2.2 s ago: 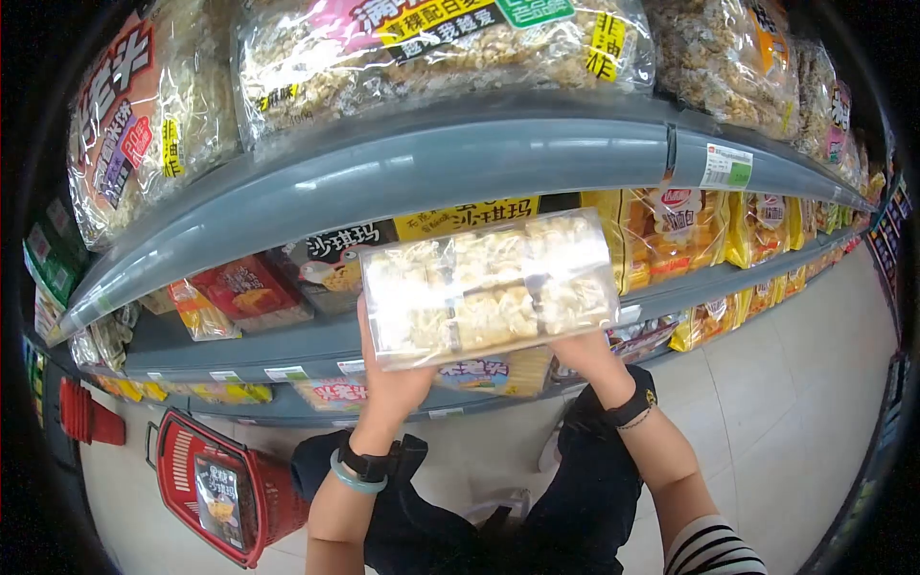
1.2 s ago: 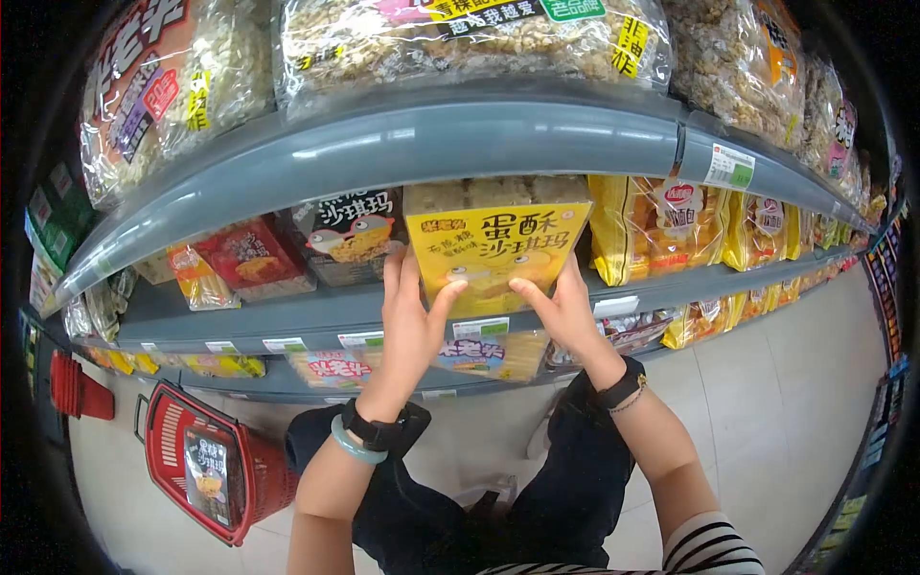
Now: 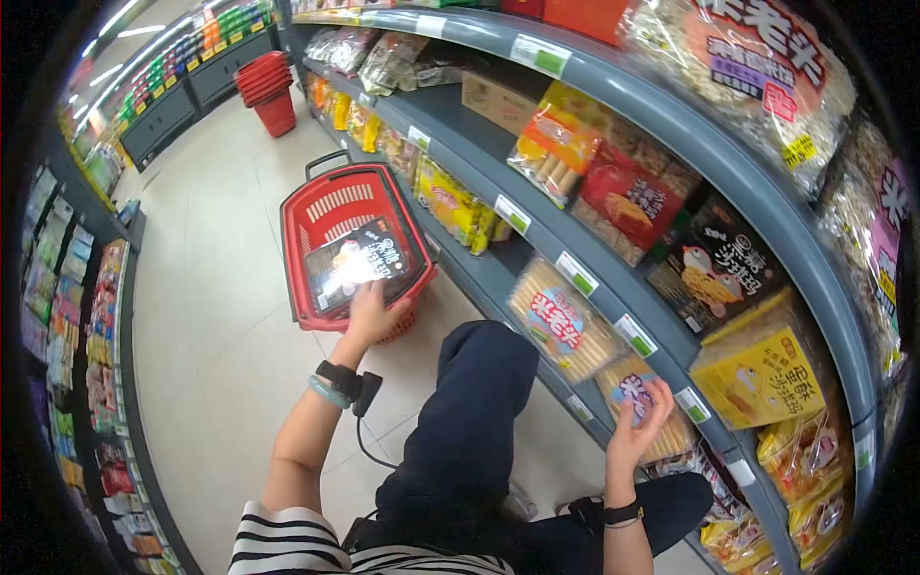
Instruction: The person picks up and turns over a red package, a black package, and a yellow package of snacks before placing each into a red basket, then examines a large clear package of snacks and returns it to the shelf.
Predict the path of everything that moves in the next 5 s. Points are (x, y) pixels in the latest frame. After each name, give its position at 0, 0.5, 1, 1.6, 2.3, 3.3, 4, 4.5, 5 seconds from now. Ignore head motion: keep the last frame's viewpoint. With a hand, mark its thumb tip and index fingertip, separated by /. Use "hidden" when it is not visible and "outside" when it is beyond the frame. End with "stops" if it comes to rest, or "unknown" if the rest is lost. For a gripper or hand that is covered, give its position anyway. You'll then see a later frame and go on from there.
black sachima snack box: (356, 264) (362, 263) (366, 266) (391, 265) (621, 338) (712, 295) stops
red sachima snack box: hidden hidden hidden hidden (367, 274) (367, 274) (367, 274) (367, 274) (441, 366)
red shopping basket with black handles: (354, 244) (354, 244) (354, 244) (354, 244) (354, 244) (354, 244) (356, 247) (386, 302) (412, 325)
left hand: (406, 302)/(390, 277) (368, 309)/(357, 238) (357, 251)/(334, 241) (356, 292)/(354, 243) (594, 320)/(586, 237) (664, 277)/(657, 254) (403, 326)/(383, 307) (445, 376)/(437, 366) (436, 340)/(418, 341)
right hand: (630, 399)/(649, 382) (584, 385)/(587, 373) (383, 299)/(380, 300) (418, 301)/(410, 297) (655, 376)/(696, 349) (662, 352)/(711, 345) (491, 388)/(488, 374) (457, 378)/(451, 369) (454, 378)/(454, 377)

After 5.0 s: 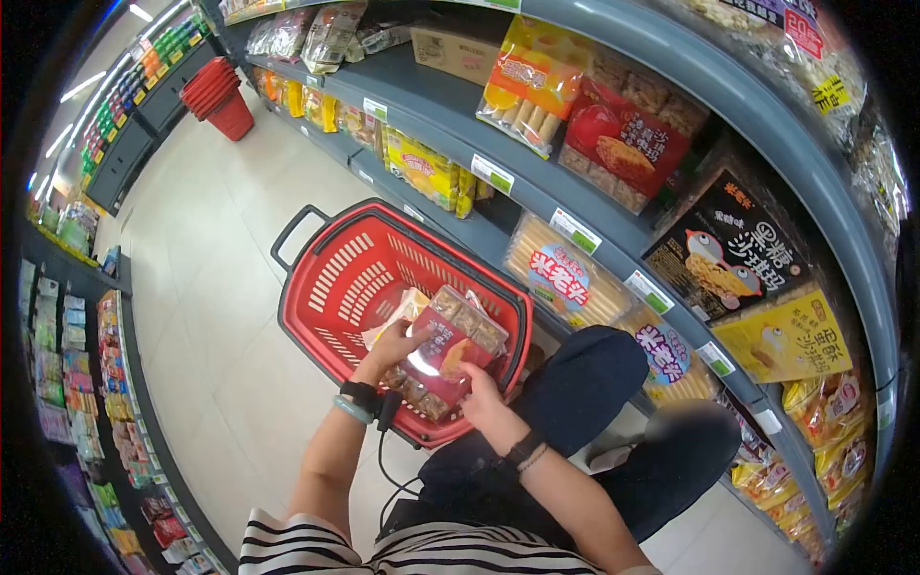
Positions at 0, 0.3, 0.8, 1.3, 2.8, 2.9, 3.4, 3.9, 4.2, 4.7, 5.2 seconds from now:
red sachima snack box: (446, 349) (436, 320) (508, 223) (606, 148) (624, 160) stops
red shopping basket with black handles: (402, 319) (402, 319) (402, 319) (402, 319) (484, 332) (469, 327) (450, 338) (446, 352) (431, 373) (399, 464) (399, 464)
clear pack of rice rolls with blue and red label: (565, 275) (565, 275) (565, 275) (565, 275) (565, 275) (565, 275) (565, 275) (565, 275) (565, 275) (567, 283) (583, 318)
left hand: (434, 326)/(416, 328) (405, 293)/(408, 286) (487, 223)/(455, 137) (580, 147)/(566, 111) (515, 413)/(511, 367) (502, 409)/(499, 369) (491, 404)/(492, 371) (486, 398)/(489, 372) (470, 404)/(477, 374) (503, 424)/(480, 382) (586, 405)/(566, 374)
right hand: (461, 362)/(462, 359) (478, 333)/(476, 324) (532, 311)/(598, 254) (620, 217)/(678, 191) (706, 406)/(706, 401) (699, 407)/(701, 401) (699, 412)/(718, 397) (663, 399)/(676, 374) (626, 376)/(634, 345) (608, 328)/(631, 300) (623, 350)/(633, 331)

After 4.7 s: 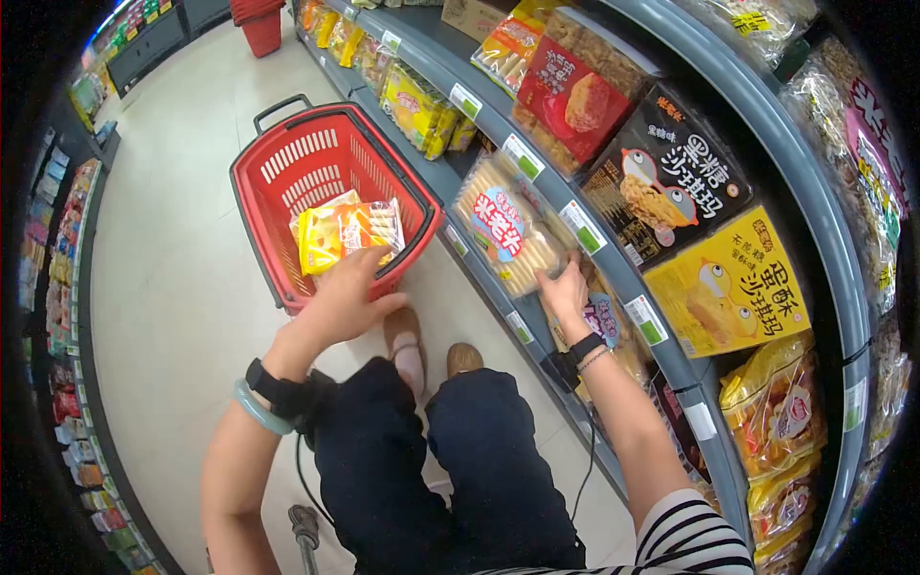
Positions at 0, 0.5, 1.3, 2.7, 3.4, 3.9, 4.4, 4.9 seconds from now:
clear pack of rice rolls with blue and red label: (507, 226) (512, 246) (462, 284) (463, 231) (404, 255) (388, 356) (405, 269) (401, 259)
left hand: (399, 300)/(390, 248) (492, 294)/(479, 262) (305, 296)/(337, 271) (385, 332)/(328, 246) (362, 330)/(360, 280) (349, 336)/(336, 283) (303, 276)/(320, 254) (318, 287)/(321, 250)
right hand: (538, 274)/(568, 256) (546, 281)/(561, 263) (690, 250)/(648, 233) (548, 248)/(506, 206) (507, 221)/(589, 140) (431, 388)/(422, 343) (472, 240)/(449, 237) (488, 241)/(457, 237)

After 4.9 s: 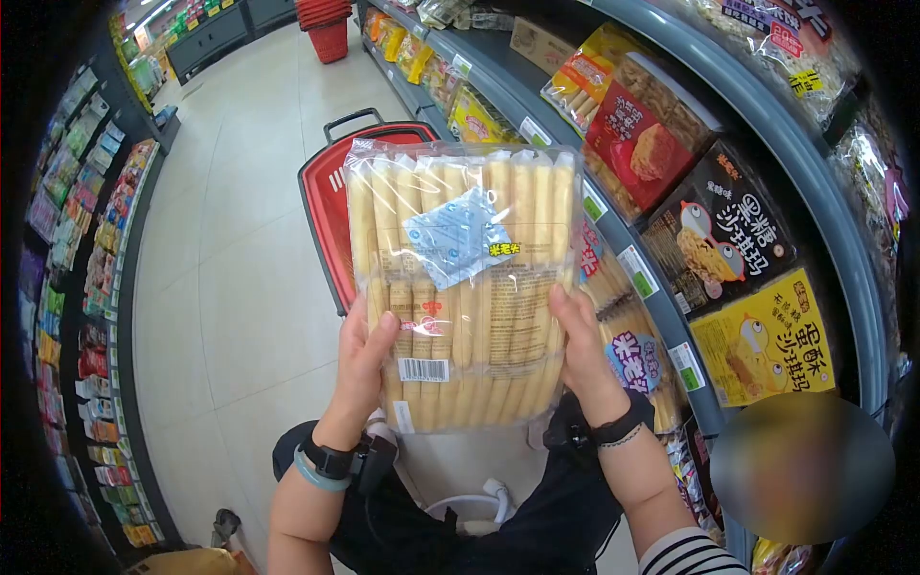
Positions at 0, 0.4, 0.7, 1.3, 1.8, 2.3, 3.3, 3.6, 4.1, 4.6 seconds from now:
clear pack of rice rolls with blue and red label: (466, 287) (471, 294) (464, 295) (455, 304) (482, 252) (444, 261) (460, 260) (443, 279) (405, 249) (503, 275)
left hand: (393, 312)/(395, 275) (369, 305)/(395, 276) (366, 310)/(400, 275) (372, 288)/(406, 281) (337, 291)/(388, 259) (324, 301)/(370, 260) (324, 295)/(371, 266) (308, 284)/(384, 274) (405, 335)/(388, 296) (463, 332)/(456, 286)
right hand: (553, 286)/(523, 277) (555, 274)/(520, 278) (551, 273)/(516, 278) (536, 279)/(510, 269) (579, 263)/(539, 246) unknown

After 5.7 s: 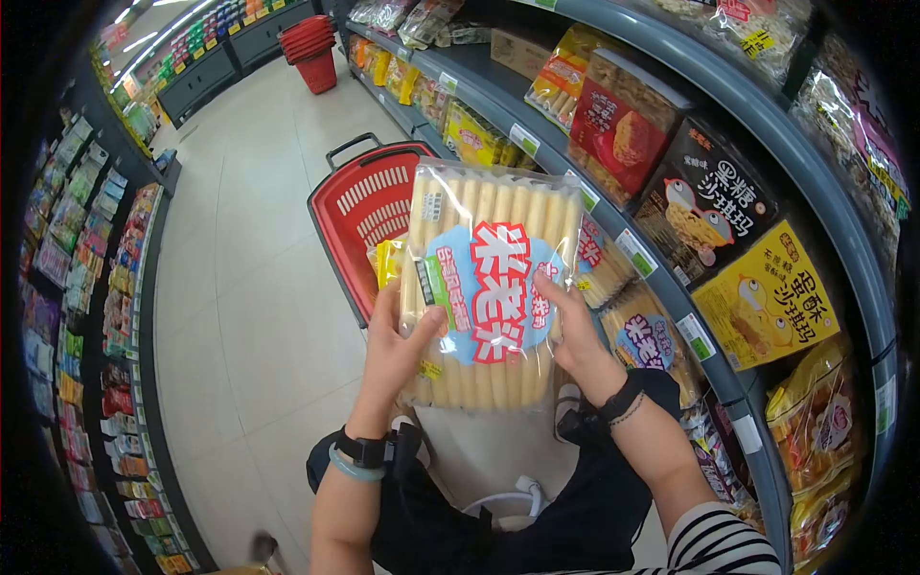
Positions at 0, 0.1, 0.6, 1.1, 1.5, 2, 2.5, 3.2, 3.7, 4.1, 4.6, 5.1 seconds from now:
clear pack of rice rolls with blue and red label: (489, 285) (500, 282) (501, 287) (447, 247) (435, 248) (436, 238) (497, 275) (491, 274) (494, 271) stops
left hand: (442, 310)/(420, 279) (469, 335)/(415, 263) (461, 351)/(485, 316) (412, 330)/(386, 306) (387, 316)/(379, 293) (338, 309)/(364, 285) (338, 306)/(392, 291) (413, 348)/(413, 303) (416, 352)/(416, 308) (418, 348)/(420, 306) (424, 356)/(421, 310) (423, 354)/(420, 309)
right hand: (539, 275)/(523, 268) (544, 267)/(525, 261) (565, 245)/(533, 247) (536, 263)/(523, 273) (523, 259)/(496, 260) (519, 278)/(515, 255) (580, 263)/(561, 226) (574, 269)/(552, 235) (577, 271)/(558, 234) stops

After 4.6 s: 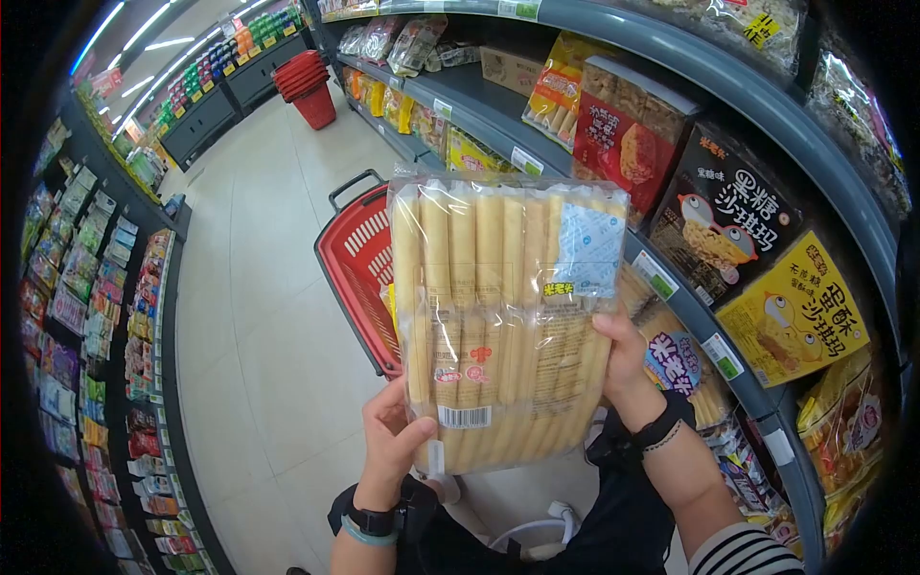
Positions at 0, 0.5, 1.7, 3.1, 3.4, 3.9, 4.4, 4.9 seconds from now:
clear pack of rice rolls with blue and red label: (507, 319) (505, 320) (508, 320) (461, 309) (528, 270) (512, 336) (525, 325) (579, 281)
left hand: (434, 421)/(430, 368) (433, 418)/(429, 367) (415, 389)/(428, 362) (453, 387)/(419, 348) (511, 383)/(494, 343) (426, 327)/(412, 300) (472, 311)/(465, 308) (580, 299)/(596, 304)
right hand: (597, 318)/(572, 272) (596, 318)/(571, 275) (585, 302)/(565, 267) (551, 310)/(569, 266) (497, 403)/(510, 315) (577, 374)/(544, 331) (552, 359)/(566, 311) (614, 352)/(616, 308)

